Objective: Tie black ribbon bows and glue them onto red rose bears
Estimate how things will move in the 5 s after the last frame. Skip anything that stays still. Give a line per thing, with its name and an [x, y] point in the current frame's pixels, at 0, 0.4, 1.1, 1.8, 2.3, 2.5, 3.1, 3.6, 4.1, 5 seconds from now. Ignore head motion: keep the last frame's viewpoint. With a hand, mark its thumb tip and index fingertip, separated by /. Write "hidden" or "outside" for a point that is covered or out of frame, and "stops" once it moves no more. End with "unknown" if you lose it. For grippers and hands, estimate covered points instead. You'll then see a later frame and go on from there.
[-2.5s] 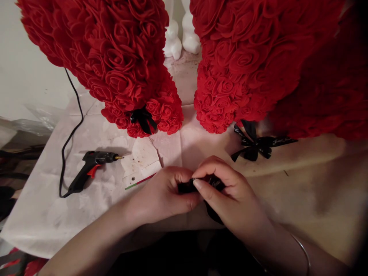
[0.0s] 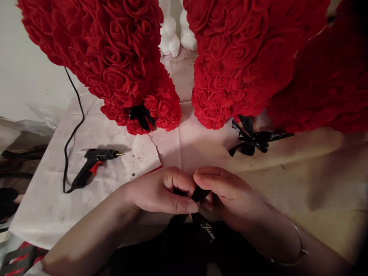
black ribbon bow with white lettering: [197, 210] [191, 171] [192, 163] [181, 151] [188, 164] [194, 169] [190, 161] [191, 160] [191, 165] [195, 176]
left hand: [203, 211]/[186, 217] [193, 168]/[196, 175] [192, 163]/[190, 168] [180, 149]/[175, 160] [185, 168]/[190, 170] [189, 172]/[194, 182] [189, 164]/[192, 171] [190, 162]/[187, 169] [190, 163]/[195, 161] [197, 174]/[193, 177]
right hand: [192, 177]/[203, 195] [225, 148]/[202, 172] [205, 158]/[198, 163] [192, 174]/[196, 176] [221, 146]/[194, 171] [204, 159]/[193, 186] [197, 165]/[199, 172] [200, 165]/[204, 170] [195, 168]/[199, 169] [221, 154]/[203, 158]

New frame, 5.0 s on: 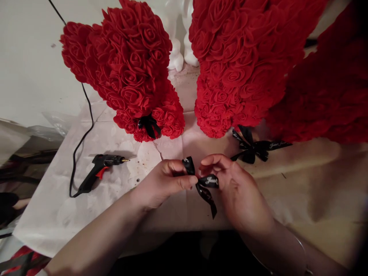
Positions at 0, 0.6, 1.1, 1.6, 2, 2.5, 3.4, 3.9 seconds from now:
black ribbon bow with white lettering: [199, 182] [203, 202] [205, 206] [198, 173] [204, 176] [207, 181] [196, 191] [187, 197]
left hand: [201, 179]/[197, 183] [207, 202]/[194, 206] [207, 210]/[192, 211] [197, 171]/[193, 183] [205, 180]/[197, 193] [207, 184]/[206, 190] [176, 172]/[160, 115] outside
right hand: [223, 162]/[206, 165] [200, 175]/[205, 182] [201, 171]/[198, 181] [224, 154]/[206, 160] [198, 177]/[197, 171] [206, 186]/[199, 179] [200, 192]/[198, 193] [198, 200]/[190, 199]

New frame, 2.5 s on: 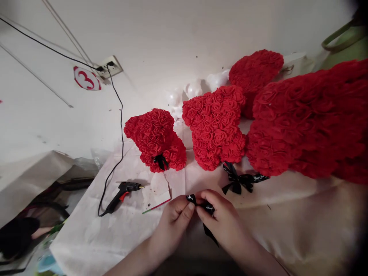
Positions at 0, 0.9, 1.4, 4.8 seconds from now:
black ribbon bow with white lettering: [199, 203] [193, 213] [187, 219] outside
red rose bear: [214, 127] [214, 127] [216, 130] outside
left hand: [196, 203]/[199, 212] [170, 185]/[165, 161] [214, 109]/[203, 93] outside/[129, 260]
right hand: [199, 208]/[195, 202] [196, 215]/[194, 215] [196, 223]/[189, 221] outside

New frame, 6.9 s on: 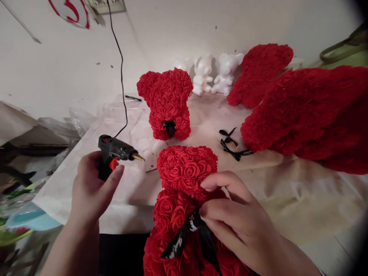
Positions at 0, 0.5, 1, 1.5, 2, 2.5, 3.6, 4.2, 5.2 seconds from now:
black ribbon bow with white lettering: [197, 219] [206, 221] [206, 221] [196, 209] [191, 211] [204, 213] [197, 207] [195, 209] [194, 210]
red rose bear: [187, 212] [187, 212] [187, 212] [187, 212] [187, 212] [187, 212] [199, 225] [196, 223] [195, 223]
black hot glue gun with red trigger: [113, 153] [148, 171] [143, 170] [131, 154] [133, 158] stops
left hand: [121, 166]/[106, 156] [152, 183]/[135, 170] [145, 179]/[128, 170] [135, 162]/[125, 157] [183, 243]/[183, 198] [195, 219]/[191, 208] [197, 245]/[194, 213] [197, 245]/[188, 203] [200, 258]/[198, 225]
right hand: [213, 209]/[205, 222] [225, 224]/[214, 231] [230, 221]/[214, 230] [214, 209]/[207, 226] [207, 213]/[205, 230] [214, 211]/[208, 213] [207, 197]/[190, 180] [199, 258]/[205, 228] [204, 235]/[197, 208]

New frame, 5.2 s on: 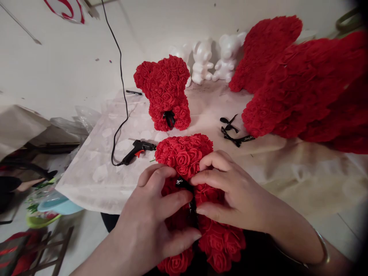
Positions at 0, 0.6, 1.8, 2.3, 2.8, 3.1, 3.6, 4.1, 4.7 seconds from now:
black ribbon bow with white lettering: [190, 188] [191, 187] [190, 187] [191, 186] [191, 189] [202, 169] [197, 153] stops
red rose bear: [190, 198] [189, 197] [189, 192] [190, 189] [190, 195] [197, 146] [196, 129] stops
left hand: [195, 226]/[193, 200] [194, 222]/[184, 184] [194, 224]/[187, 190] [193, 233]/[191, 190] [153, 232]/[156, 185] [172, 208]/[150, 141] [185, 157]/[178, 138] [189, 164]/[173, 135] [189, 164]/[175, 135]
right hand: [198, 207]/[192, 187] [200, 226]/[195, 208] [205, 209]/[200, 185] [212, 206]/[204, 176] [236, 208]/[216, 182] unknown

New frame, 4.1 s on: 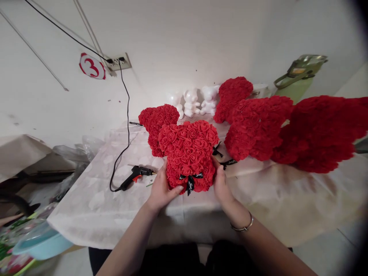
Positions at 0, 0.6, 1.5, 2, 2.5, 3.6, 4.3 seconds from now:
left hand: [182, 187]/[169, 161] [182, 187]/[170, 161] [185, 188]/[171, 160] [186, 188]/[174, 162] [185, 187]/[173, 160] [186, 187]/[173, 160] [187, 173]/[172, 157]
right hand: [219, 166]/[210, 155] [216, 180]/[221, 158] [187, 187]/[218, 161] [196, 173]/[214, 150] [194, 178]/[215, 152] [197, 171]/[213, 147] [202, 171]/[210, 151]

